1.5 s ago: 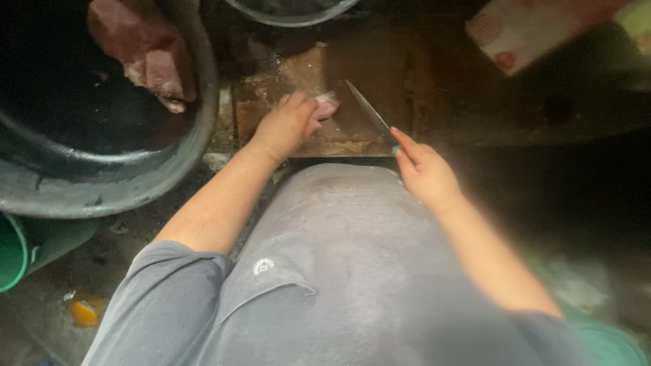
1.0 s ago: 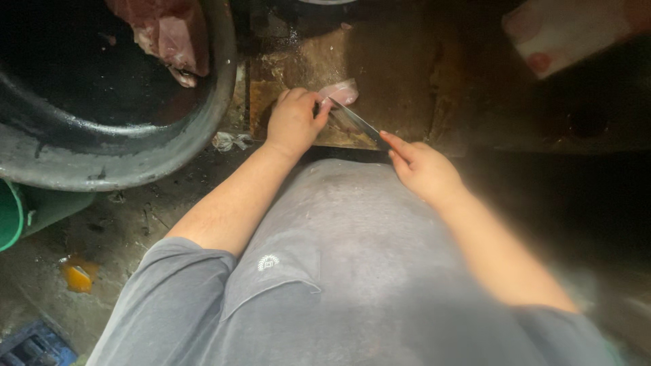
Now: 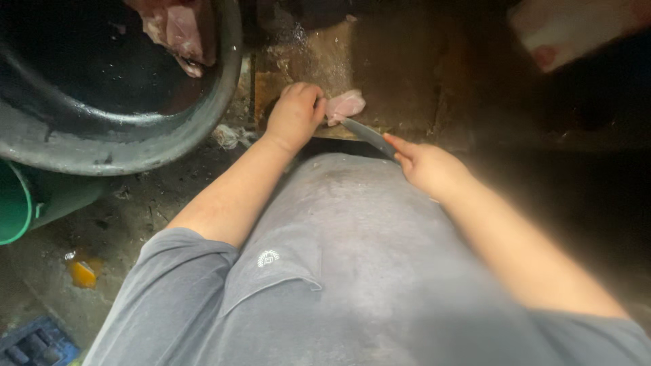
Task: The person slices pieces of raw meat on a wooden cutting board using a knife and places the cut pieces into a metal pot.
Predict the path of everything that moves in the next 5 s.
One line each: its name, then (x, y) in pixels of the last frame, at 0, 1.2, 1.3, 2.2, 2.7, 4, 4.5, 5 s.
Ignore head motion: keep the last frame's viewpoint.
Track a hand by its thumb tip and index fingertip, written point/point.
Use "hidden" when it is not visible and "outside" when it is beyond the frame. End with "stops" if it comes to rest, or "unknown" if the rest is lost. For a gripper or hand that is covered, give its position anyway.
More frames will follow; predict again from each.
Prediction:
knife with blue handle: (371, 137) (322, 88) (324, 93) (371, 124) (340, 95) (372, 128) (343, 93) (371, 145)
small pale pink piece of meat: (344, 105) (344, 90) (344, 92) (344, 85) (342, 81) (351, 97) (351, 91) (337, 93)
left hand: (322, 102)/(319, 96) (329, 110)/(325, 104) (329, 105)/(324, 101) (335, 106)/(329, 99) (335, 106)/(332, 100) (337, 107)/(336, 101) (336, 104)/(334, 96) (318, 97)/(332, 77)
right hand: (399, 158)/(388, 136) (350, 119)/(340, 92) (354, 126)/(343, 98) (392, 157)/(387, 126) (356, 119)/(350, 89) (390, 164)/(388, 132) (360, 124)/(357, 92) (392, 177)/(387, 147)

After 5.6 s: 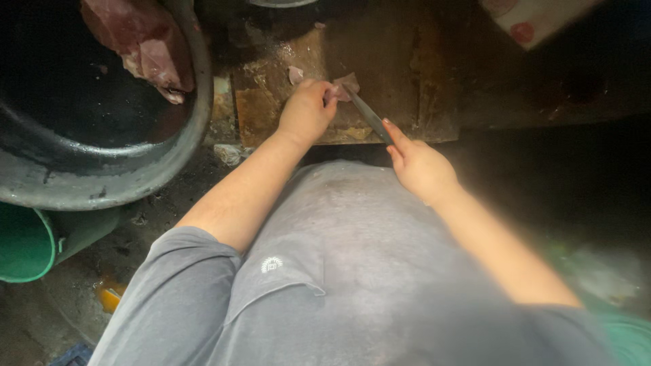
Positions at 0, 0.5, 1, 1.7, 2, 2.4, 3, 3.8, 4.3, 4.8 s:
knife with blue handle: (371, 119) (362, 108) (372, 130) (378, 116) (374, 110) (376, 118) (403, 133) (398, 126) (401, 127) (411, 128)
left hand: (334, 100)/(332, 91) (337, 95)/(334, 92) (314, 72)/(309, 66) (345, 101)/(339, 92) (349, 104)/(344, 93) (337, 84)/(332, 67) (346, 92)/(351, 85) (315, 119)/(325, 114) outside outside
right hand: (390, 152)/(387, 118) (376, 134)/(374, 99) (394, 162)/(389, 131) (394, 149)/(394, 116) (389, 143)/(388, 109) (394, 153)/(394, 119) (416, 170)/(420, 138) (411, 161)/(415, 128) (414, 160)/(420, 130) (421, 161)/(435, 127)

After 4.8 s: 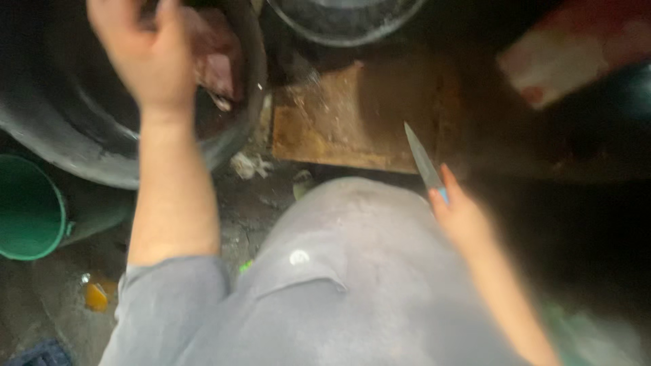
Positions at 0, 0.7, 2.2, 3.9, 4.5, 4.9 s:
knife with blue handle: (425, 165) (415, 168) (460, 167) (467, 169) (492, 168) (495, 166)
large red chunk of meat: (214, 56) (226, 66) (414, 88) (421, 98) (418, 91) (415, 103)
left hand: outside (210, 61)/(194, 11) (404, 87)/(390, 66) unknown
right hand: (432, 195)/(447, 168) (424, 196)/(435, 168) (452, 200)/(479, 178) (455, 203)/(483, 181) (494, 205)/(514, 177) (505, 202)/(519, 170)

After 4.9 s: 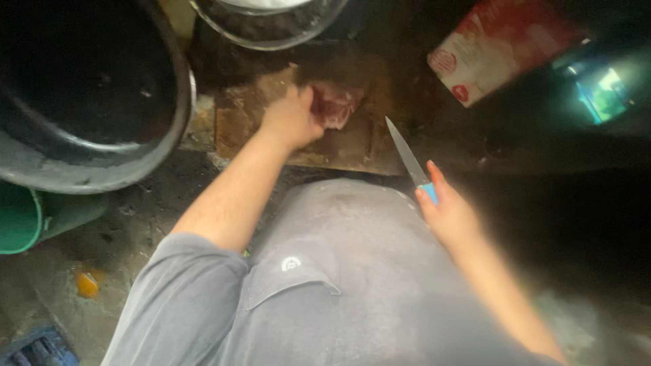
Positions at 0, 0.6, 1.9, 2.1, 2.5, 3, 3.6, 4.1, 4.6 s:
knife with blue handle: (410, 161) (400, 147) (347, 122) (339, 117) (335, 112) (398, 168) (399, 164) (396, 164) (392, 161)
large red chunk of meat: (334, 104) (346, 107) (336, 105) (336, 104) (340, 104) (341, 106) (346, 100) (335, 110) (334, 112)
left hand: (316, 129)/(307, 90) (331, 136)/(329, 118) (329, 141)/(325, 115) (330, 139)/(327, 116) (327, 132)/(327, 107) (328, 141)/(325, 113) (335, 124)/(335, 116) (327, 124)/(319, 114) (321, 122)/(325, 95)
right hand: (418, 195)/(432, 164) (408, 184)/(419, 154) (360, 145)/(373, 153) (355, 144)/(368, 147) (354, 139)/(362, 137) (412, 191)/(425, 193) (409, 187)/(424, 195) (407, 187)/(422, 196) (402, 185)/(417, 194)

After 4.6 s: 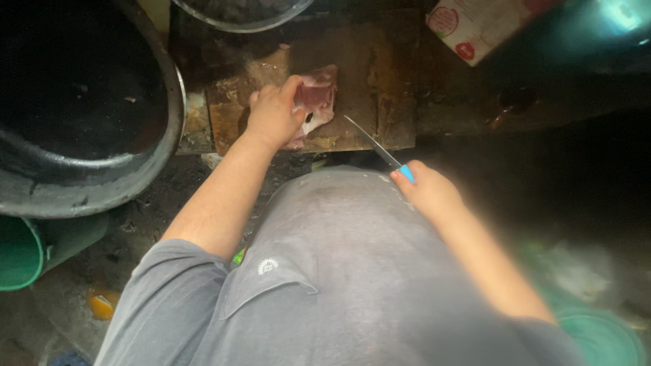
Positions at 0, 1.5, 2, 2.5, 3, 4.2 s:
knife with blue handle: (380, 149) (338, 114) (290, 95) (302, 102) (343, 124) (362, 133)
large red chunk of meat: (312, 101) (311, 100) (309, 91) (304, 95) (314, 99) (331, 87)
left hand: (300, 113)/(300, 83) (305, 125)/(292, 103) (303, 123)/(298, 112) (301, 126)/(298, 115) (285, 107)/(277, 96) (310, 125)/(306, 110)
right hand: (393, 175)/(410, 181) (355, 143)/(370, 146) (316, 120)/(324, 117) (326, 135)/(335, 128) (379, 154)/(393, 153) (383, 155)/(380, 143)

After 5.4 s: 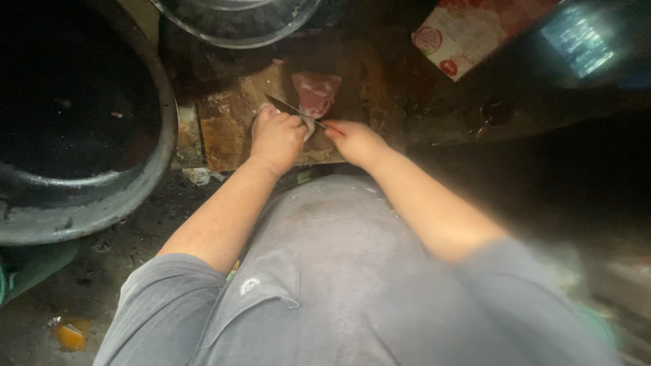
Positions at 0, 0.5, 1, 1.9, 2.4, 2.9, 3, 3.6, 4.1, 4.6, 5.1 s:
knife with blue handle: (299, 113) (333, 128) (375, 162) (370, 166) (344, 152) (321, 134) (329, 140) (332, 137) (344, 149) (307, 125) (331, 137)
left hand: (299, 135)/(300, 137) (296, 133)/(305, 128) (298, 138)/(301, 125) (316, 128)/(324, 113) (310, 138)/(317, 118) (309, 139)/(322, 114) (309, 139)/(321, 112) (314, 153)/(321, 109) (289, 133)/(286, 122) (288, 134)/(286, 132) (288, 130)/(285, 128)
right hand: (330, 134)/(326, 124) (358, 147)/(356, 138) (396, 185)/(394, 175) (391, 189)/(390, 178) (365, 170)/(364, 157) (330, 144)/(329, 135) (344, 153)/(344, 143) (346, 149)/(347, 140) (371, 171)/(371, 161) (331, 143)/(332, 135) (358, 158)/(358, 148)

